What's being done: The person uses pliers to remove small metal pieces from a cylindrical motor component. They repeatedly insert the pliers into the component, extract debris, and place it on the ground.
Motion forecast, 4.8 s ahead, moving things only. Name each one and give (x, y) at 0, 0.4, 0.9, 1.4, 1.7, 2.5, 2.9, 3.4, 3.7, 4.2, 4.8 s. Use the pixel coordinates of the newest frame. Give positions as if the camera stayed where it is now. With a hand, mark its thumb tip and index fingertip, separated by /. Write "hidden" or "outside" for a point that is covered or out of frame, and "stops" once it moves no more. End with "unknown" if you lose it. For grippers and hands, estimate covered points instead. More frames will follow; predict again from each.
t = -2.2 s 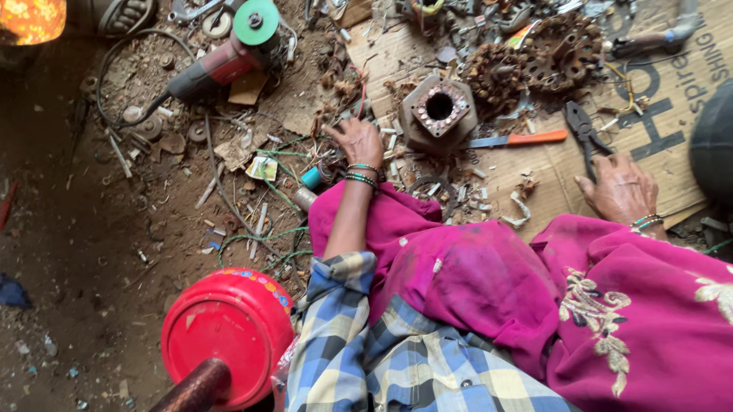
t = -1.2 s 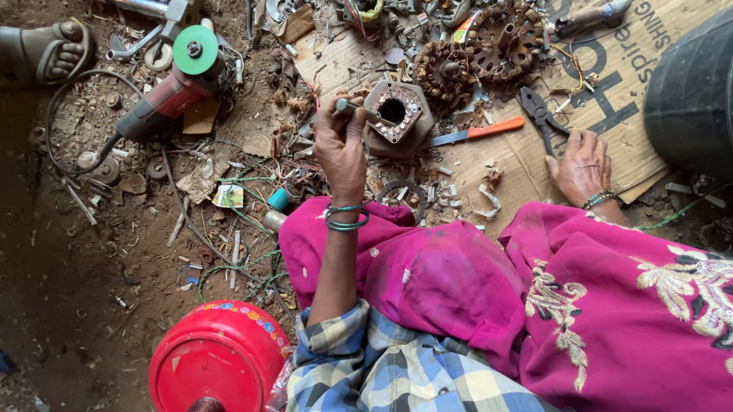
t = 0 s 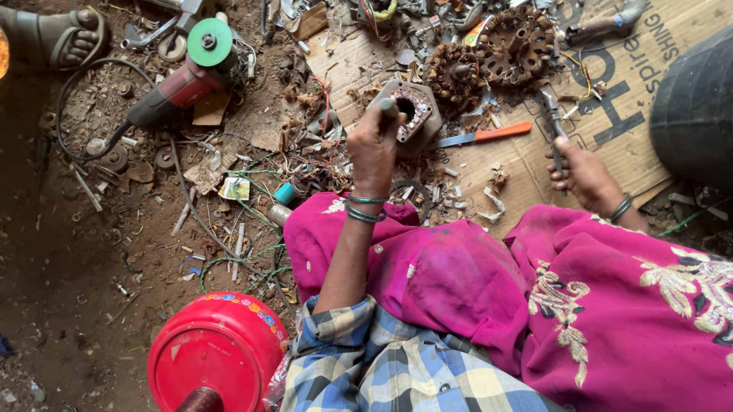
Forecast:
dark metal pliers: (557, 126) (482, 111) (429, 113) (429, 105) (661, 128) (463, 67) (508, 114) (427, 132) (428, 134) (454, 104) (427, 137)
steel punch rod: (387, 111) (402, 114) (398, 124) (392, 127) (390, 128) (386, 120) (382, 122) (381, 136) (383, 130) (395, 134) (389, 143)
left hand: (402, 115)/(391, 101) (408, 120)/(406, 106) (401, 121)/(397, 112) (396, 128)/(391, 113) (395, 130)/(390, 118) (392, 128)/(387, 114) (394, 125)/(389, 113) (392, 130)/(386, 119) (395, 130)/(390, 117) (406, 136)/(397, 114) (402, 140)/(390, 128)
right hand: (560, 140)/(549, 158) (507, 160)/(525, 112) (460, 163)/(478, 105) (458, 158)/(477, 107) (472, 153)/(495, 106) (476, 139)/(501, 95) (475, 172)/(465, 143) (446, 166)/(444, 159) (440, 179)/(441, 168) (457, 159)/(447, 150) (445, 174)/(454, 186)

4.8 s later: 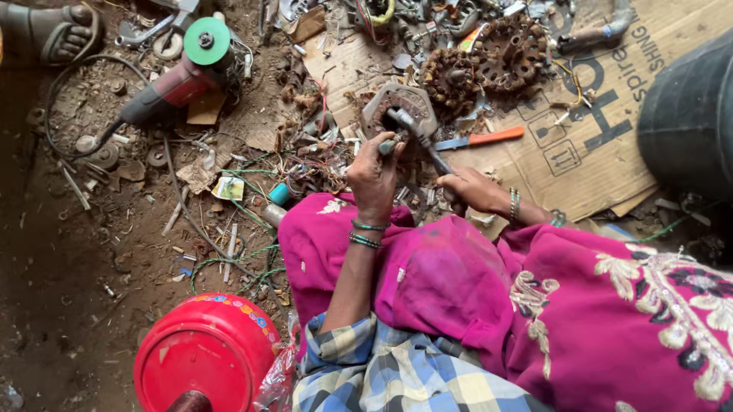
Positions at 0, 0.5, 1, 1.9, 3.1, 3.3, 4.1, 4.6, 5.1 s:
dark metal pliers: (424, 142) (429, 138) (447, 124) (453, 107) (544, 61) (648, 109) (449, 111) (450, 125) (461, 112)
steel punch rod: (388, 147) (389, 142) (382, 117) (399, 108) (413, 101) (411, 105) (371, 66) (392, 97) (398, 91)
left hand: (401, 144)/(390, 132) (391, 129)/(372, 121) (392, 116)/(382, 106) (412, 112)/(401, 99) (416, 118)/(409, 102) (418, 114)/(412, 100) (392, 84)/(383, 80) (407, 101)/(398, 93) (416, 95)/(407, 96)
right hand: (442, 179)/(450, 191) (434, 169)/(444, 187) (457, 164)/(454, 170) (459, 159)/(464, 147) (534, 110)/(554, 88) (491, 133)/(508, 94) (464, 165)/(462, 159) (464, 173)/(464, 168) (469, 164)/(470, 157)

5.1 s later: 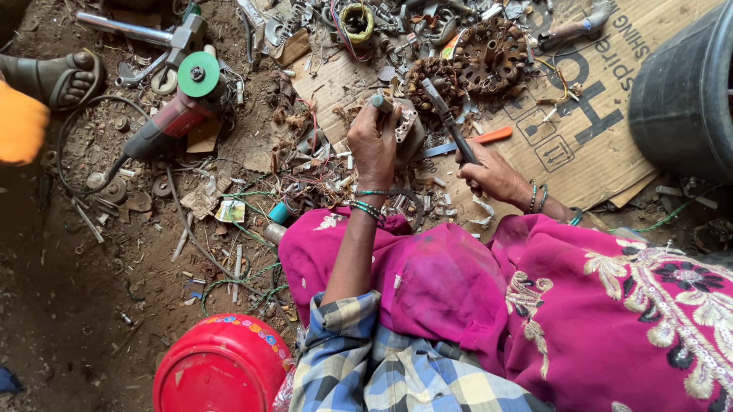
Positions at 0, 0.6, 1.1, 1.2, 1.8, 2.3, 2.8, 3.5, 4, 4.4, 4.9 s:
dark metal pliers: (448, 118) (464, 92) (672, 57) (450, 91) (451, 91) (443, 99) (476, 97) (466, 101) (468, 99) (586, 74) (471, 68)
steel punch rod: (381, 105) (409, 90) (414, 87) (414, 90) (406, 95) (408, 113) (329, 108) (380, 87) (383, 87) (408, 84) (413, 88)
small square motor stator: (403, 120) hidden hidden hidden hidden hidden (383, 120) (403, 123) stops
left hand: (399, 108)/(391, 109) (416, 98)/(406, 96) (419, 100)/(410, 96) (418, 102)/(415, 98) (409, 98)/(405, 90) (407, 103)/(410, 90) (328, 105)/(339, 102) (397, 91)/(387, 85) (402, 92)/(391, 88) (420, 97)/(414, 85) (413, 104)/(414, 97)
right hand: (460, 170)/(461, 162) (471, 151)/(480, 135) (553, 97)/(575, 70) (471, 147)/(496, 110) (482, 137)/(506, 104) (478, 143)/(501, 113) (483, 156)/(499, 129) (473, 165)/(487, 137) (475, 164)/(485, 128) (523, 118)/(549, 77) (495, 148)/(517, 101)

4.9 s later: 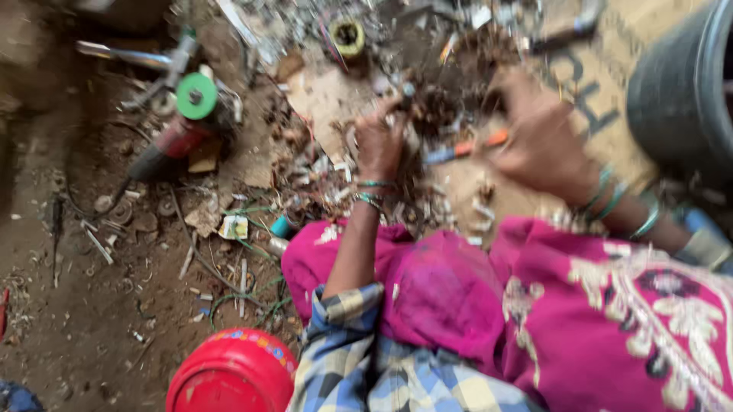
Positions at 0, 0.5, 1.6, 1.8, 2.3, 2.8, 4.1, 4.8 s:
dark metal pliers: (458, 74) (455, 84) (466, 78) (466, 100) (585, 139) (433, 154) (444, 147) (446, 127)
steel punch rod: (405, 96) (408, 98) (398, 99) (364, 107) (376, 131) hidden (386, 154) (375, 121)
left hand: (406, 111)/(406, 105) (407, 110)/(404, 98) (398, 117)/(394, 103) (382, 112)/(380, 107) (387, 137)/(382, 123) (381, 107)/(364, 84) (399, 152)/(391, 142) (386, 119)/(377, 109)
right hand: (488, 151)/(505, 103) (475, 145)/(493, 106) (483, 149)/(501, 117) (482, 160)/(499, 134) (497, 188)/(495, 161) (460, 198)/(456, 190) (444, 188)/(435, 165) (463, 181)/(459, 166)

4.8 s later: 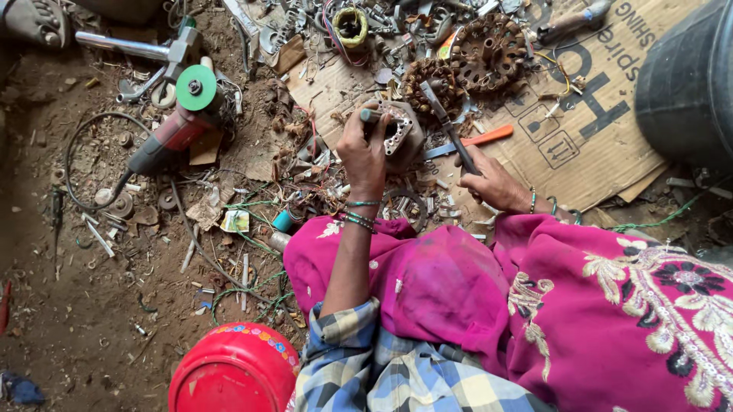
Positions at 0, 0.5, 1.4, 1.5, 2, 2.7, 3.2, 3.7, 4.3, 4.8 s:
dark metal pliers: (447, 124) (447, 118) (659, 75) (549, 64) (497, 83) (489, 89) (475, 96) (473, 99) (507, 97) (486, 89)
steel punch rod: (374, 117) (378, 105) (381, 98) (360, 98) (402, 147) (374, 126) (381, 109) (380, 115) (399, 116) (400, 119)
left hand: (386, 115)/(377, 105) (396, 104)/(383, 98) (393, 95)/(389, 94) (379, 97)/(377, 96) (394, 145)/(396, 143) (390, 123)/(376, 110) (403, 111)/(392, 104) (405, 113)/(393, 110) (414, 123)/(404, 114) (408, 126)/(405, 114)
right hand: (463, 178)/(459, 162) (461, 175)/(460, 159) (557, 113)/(595, 78) (515, 128)/(546, 95) (487, 149)/(508, 111) (480, 157)/(500, 117) (472, 163)/(490, 121) (471, 165)/(487, 123) (501, 145)/(527, 105) (520, 132)/(546, 94)

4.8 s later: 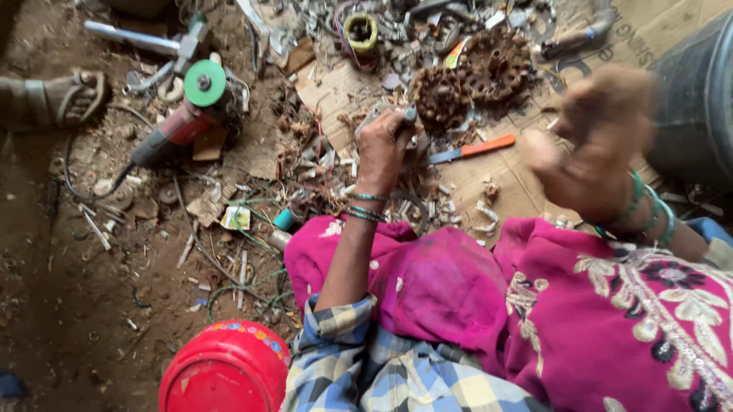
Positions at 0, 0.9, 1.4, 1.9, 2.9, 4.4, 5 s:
dark metal pliers: (495, 93) (463, 79) (517, 64) (479, 72) (518, 158) (511, 105) (579, 66)
steel punch rod: (407, 120) (404, 118) (401, 117) (397, 124) (380, 142) (383, 128) (414, 112)
left hand: (414, 128)/(412, 116) (411, 129)/(410, 126) (409, 134)/(409, 123) (406, 131)/(404, 117) (397, 141)/(391, 131) (400, 128)/(393, 117) (417, 121)/(412, 107)
right hand: (527, 137)/(555, 101) (497, 151)/(522, 106) (515, 123)/(540, 94) (480, 144)/(501, 106) (465, 185)/(461, 167) (483, 173)/(473, 148) (534, 148)/(556, 110)

